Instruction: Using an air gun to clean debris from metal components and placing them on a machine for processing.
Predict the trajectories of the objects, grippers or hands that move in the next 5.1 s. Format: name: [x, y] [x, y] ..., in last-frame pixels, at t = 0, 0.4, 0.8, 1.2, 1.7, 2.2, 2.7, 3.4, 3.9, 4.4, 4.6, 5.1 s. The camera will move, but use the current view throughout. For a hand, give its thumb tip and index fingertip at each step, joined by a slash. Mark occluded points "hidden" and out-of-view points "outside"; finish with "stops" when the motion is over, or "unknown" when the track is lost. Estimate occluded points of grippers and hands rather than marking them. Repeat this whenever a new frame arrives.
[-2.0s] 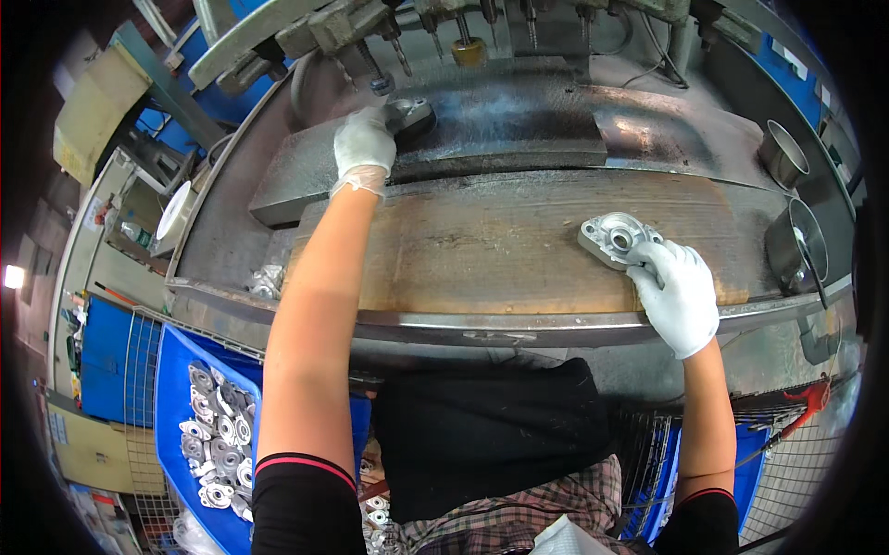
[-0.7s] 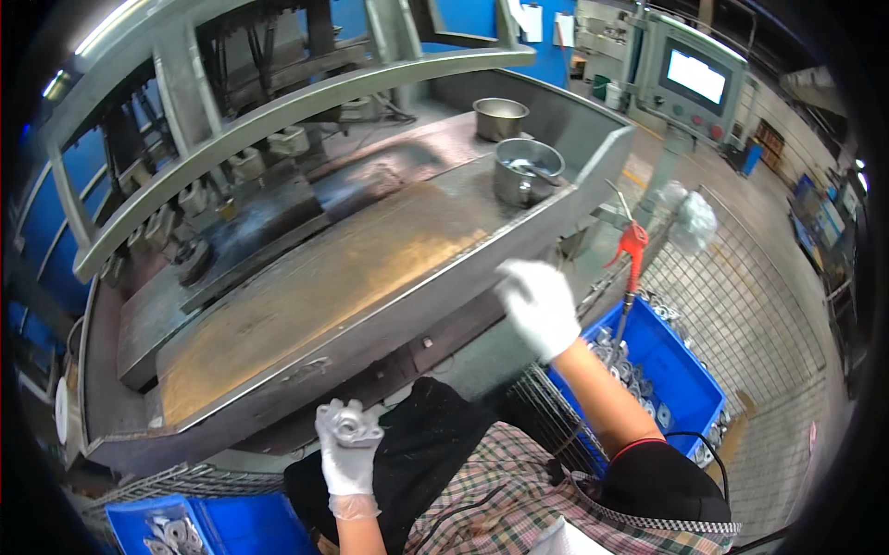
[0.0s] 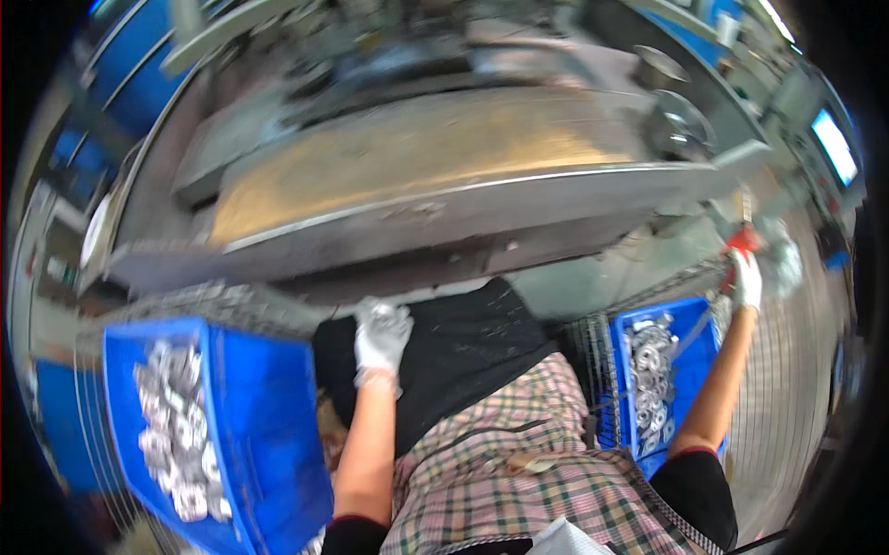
red air gun: [743, 243] [508, 311] [460, 322] [450, 323] [455, 316] [435, 304] [423, 304] [430, 299] [413, 307] [422, 314] [444, 322] [448, 323]
left hand: [354, 315]/[363, 308] [353, 311]/[374, 303] [358, 311]/[375, 304] [354, 311]/[370, 303] [355, 312]/[374, 306] [412, 327]/[401, 312] [403, 327]/[392, 310] [366, 311]/[381, 298] [366, 322]/[368, 301] [360, 319]/[363, 304] [356, 312]/[376, 299] [353, 314]/[379, 301]
right hand: [733, 252]/[737, 246] [521, 321]/[523, 319] [465, 333]/[478, 330] [456, 334]/[469, 332] [459, 329]/[473, 328] [439, 316]/[452, 313] [427, 316]/[439, 313] [434, 310]/[447, 309] [420, 320]/[433, 316] [429, 326]/[444, 322] [452, 333]/[466, 325] [457, 335]/[472, 327]

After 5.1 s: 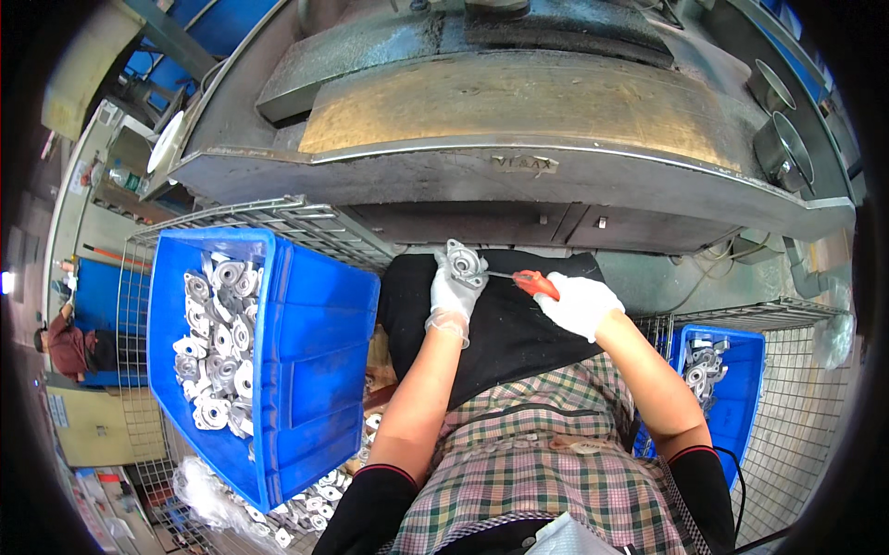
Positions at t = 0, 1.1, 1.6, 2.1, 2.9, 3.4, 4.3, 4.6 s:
cast metal flange housing: [465, 264] [489, 249] [469, 80] [493, 78] [495, 92] [497, 91] [512, 92] [509, 94]
red air gun: [533, 283] [640, 258] [808, 292] [813, 298] stops
black-handled brush: [797, 166] [797, 166] [797, 166] [801, 172] [807, 168] [810, 168] outside outside
left hand: [433, 251]/[463, 244] [471, 227]/[490, 216] [488, 73]/[468, 54] [499, 74]/[489, 50] [503, 107]/[494, 71] [510, 110]/[498, 74] [524, 107]/[507, 73] [521, 108]/[502, 76]
right hand: [540, 299]/[555, 294] [636, 284]/[642, 261] [803, 296]/[812, 303] [789, 190]/[807, 174] [820, 165]/[820, 173] [826, 177]/[827, 176] outside outside

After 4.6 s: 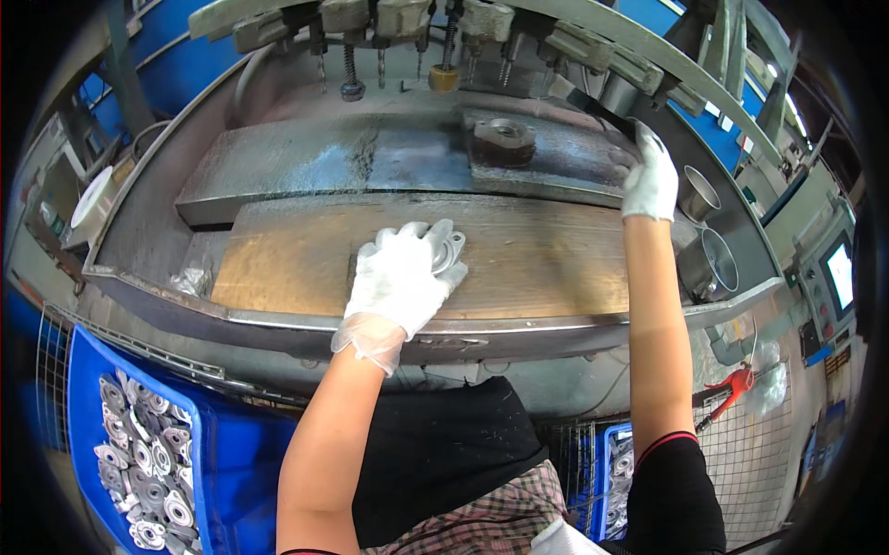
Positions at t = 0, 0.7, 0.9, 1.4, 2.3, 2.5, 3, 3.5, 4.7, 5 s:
cast metal flange housing: [444, 251] [452, 246] [457, 246] [465, 244] [444, 248] [453, 243] [441, 248] [436, 218] [465, 380] [422, 404]
red air gun: [738, 382] [738, 382] [738, 382] [738, 382] [738, 382] [738, 382] [738, 382] hidden [735, 382] [733, 360]
black-handled brush: [593, 107] [530, 118] [521, 128] [462, 126] [359, 132] [432, 136] [736, 257] [727, 284] stops
left hand: [456, 269]/[439, 227] [462, 264]/[446, 228] [467, 263]/[451, 230] [474, 262]/[456, 234] [461, 266]/[440, 245] [468, 264]/[446, 233] [458, 270]/[439, 224] [438, 245]/[443, 198] [459, 365]/[463, 326] [403, 393]/[424, 382]
right hand: [640, 124]/[626, 120] [572, 128]/[569, 127] [541, 119]/[538, 122] [499, 120]/[502, 117] [370, 140]/[381, 136] [430, 137]/[435, 137] [736, 276]/[738, 261] [748, 329]/[762, 310] [715, 398]/[727, 378] [725, 378]/[722, 368]

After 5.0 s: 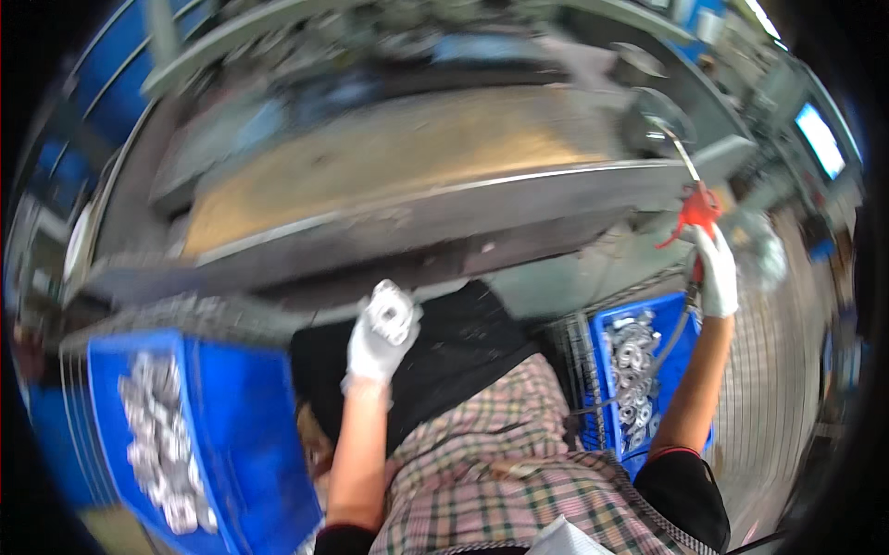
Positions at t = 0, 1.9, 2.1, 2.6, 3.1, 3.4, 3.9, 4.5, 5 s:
red air gun: [697, 211] [440, 324] [439, 324] [439, 324] [433, 329] [426, 330] [413, 302] [423, 298] [424, 299]
left hand: [373, 305]/[387, 287] [363, 316]/[382, 300] [361, 317]/[381, 302] [359, 317]/[381, 302] [364, 318]/[381, 304] [361, 317]/[382, 305] [365, 316]/[384, 302] [364, 318]/[383, 301] [379, 319]/[385, 304]
right hand: [695, 233]/[692, 225] [451, 337]/[464, 322] [449, 337]/[462, 323] [449, 338]/[463, 323] [442, 342]/[455, 326] [435, 341]/[449, 326] [420, 312]/[433, 301] [429, 311]/[442, 299] [430, 310]/[441, 299]

